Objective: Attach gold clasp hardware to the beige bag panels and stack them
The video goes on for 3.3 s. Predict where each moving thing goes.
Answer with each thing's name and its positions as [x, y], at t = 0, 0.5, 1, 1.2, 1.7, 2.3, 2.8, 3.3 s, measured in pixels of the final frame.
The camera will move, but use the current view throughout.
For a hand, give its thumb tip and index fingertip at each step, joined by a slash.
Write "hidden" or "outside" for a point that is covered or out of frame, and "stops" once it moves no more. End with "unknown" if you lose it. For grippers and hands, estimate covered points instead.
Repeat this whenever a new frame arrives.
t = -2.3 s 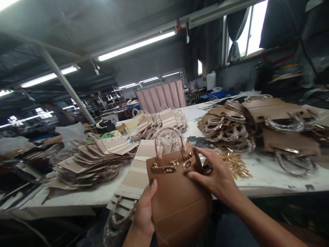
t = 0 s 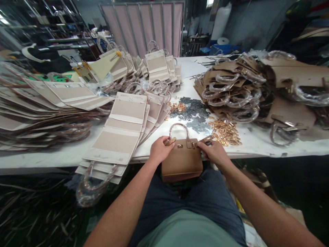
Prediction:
hand tool with pale wrapped grip: [209, 148] [205, 131] [197, 143] [194, 146] [193, 167] [186, 163] stops
right hand: [197, 142]/[201, 149] [205, 109]/[206, 116] [203, 123]/[203, 136] [199, 139]/[195, 147] [195, 174]/[194, 163] [187, 170]/[184, 156] stops

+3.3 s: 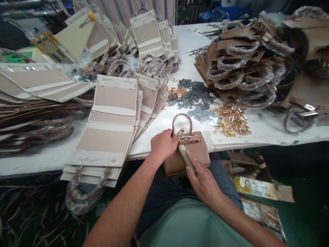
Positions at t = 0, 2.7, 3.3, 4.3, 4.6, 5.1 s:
brown bag panel with beige lining and gold clasp: [186, 155] [258, 235] [212, 165] [217, 162] [214, 161] [211, 166]
hand tool with pale wrapped grip: [187, 159] [229, 150] [193, 129] [195, 144] [187, 150] [175, 144]
left hand: [178, 138]/[172, 138] [154, 197]/[161, 155] [181, 162]/[181, 159] [183, 156]/[184, 155] [182, 155]/[183, 155] [181, 158]/[182, 158]
right hand: [189, 168]/[186, 150] [223, 167]/[208, 154] [185, 138]/[184, 134] [204, 124]/[206, 137] [178, 144]/[183, 154] [161, 143]/[173, 153]

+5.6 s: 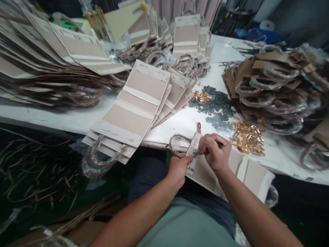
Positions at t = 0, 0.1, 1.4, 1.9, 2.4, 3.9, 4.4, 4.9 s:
brown bag panel with beige lining and gold clasp: [230, 172] [233, 169] hidden hidden [215, 162] [217, 172] stops
hand tool with pale wrapped grip: [212, 147] [215, 145] hidden hidden hidden [204, 132] [202, 134] [203, 135]

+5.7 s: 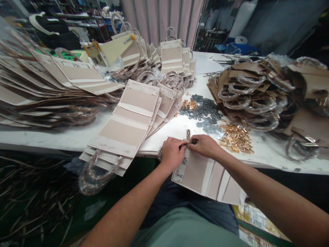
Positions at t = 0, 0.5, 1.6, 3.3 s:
hand tool with pale wrapped grip: [194, 141] [194, 140] [201, 138] [194, 132]
right hand: [191, 145]/[190, 146] [189, 145]/[191, 145] [208, 122]/[209, 135] [183, 128]/[189, 138]

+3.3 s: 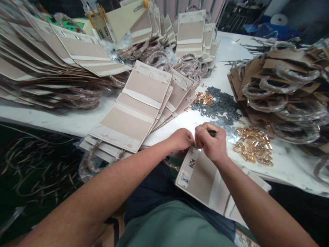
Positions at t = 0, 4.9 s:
brown bag panel with beige lining and gold clasp: [221, 187] [73, 44]
bag panel with beige lining and wrapped handles: [134, 106] [162, 174]
hand tool with pale wrapped grip: [209, 135] [219, 223]
left hand: [195, 143]/[192, 145] [192, 153]/[196, 147]
right hand: [196, 128]/[202, 142] [213, 178]/[199, 180]

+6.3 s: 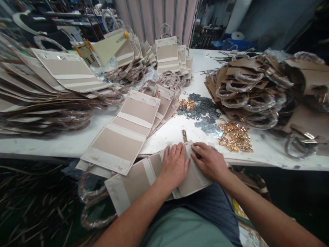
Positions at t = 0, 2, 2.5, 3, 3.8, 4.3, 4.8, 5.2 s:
bag panel with beige lining and wrapped handles: [159, 177] hidden [151, 168] [163, 178] [163, 183] [149, 173] [159, 185] [161, 179]
hand tool with pale wrapped grip: [198, 156] hidden hidden [210, 129] [194, 143] [193, 147] [191, 150] [204, 122]

